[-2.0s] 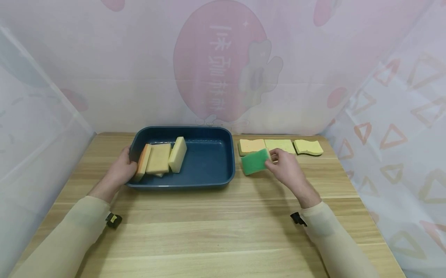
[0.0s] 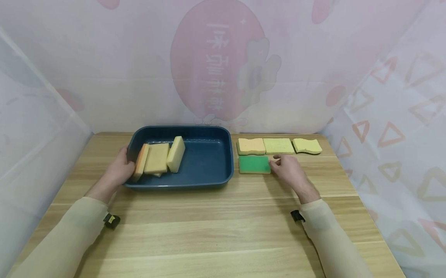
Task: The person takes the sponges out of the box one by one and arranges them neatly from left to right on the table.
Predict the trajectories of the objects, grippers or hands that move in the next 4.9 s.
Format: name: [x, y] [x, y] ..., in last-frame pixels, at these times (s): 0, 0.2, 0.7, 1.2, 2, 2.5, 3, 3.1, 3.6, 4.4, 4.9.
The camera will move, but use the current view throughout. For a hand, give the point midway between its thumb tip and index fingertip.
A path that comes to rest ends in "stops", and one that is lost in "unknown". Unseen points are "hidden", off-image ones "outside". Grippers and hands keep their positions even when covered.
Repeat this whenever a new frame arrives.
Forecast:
right hand: [264, 159] [264, 157] [243, 155] [222, 152] [196, 150] [182, 156] [170, 157] [168, 156] [164, 159] [170, 159] [172, 158]

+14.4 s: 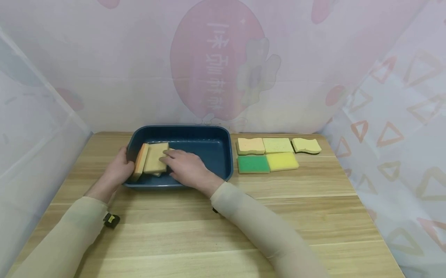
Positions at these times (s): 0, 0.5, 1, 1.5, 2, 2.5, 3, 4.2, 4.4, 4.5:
orange and yellow sponge: [156, 158] [156, 158] [161, 157] [169, 156] [176, 153] [182, 150] [186, 144] [211, 133] [217, 131] hidden
pale yellow sponge: [166, 161] [166, 161] [166, 161] [167, 169] [177, 167] [184, 164] stops
right hand: [161, 167] [154, 167] [153, 167] [165, 162] [174, 159] [179, 156] [182, 145] [214, 126] [220, 125] unknown

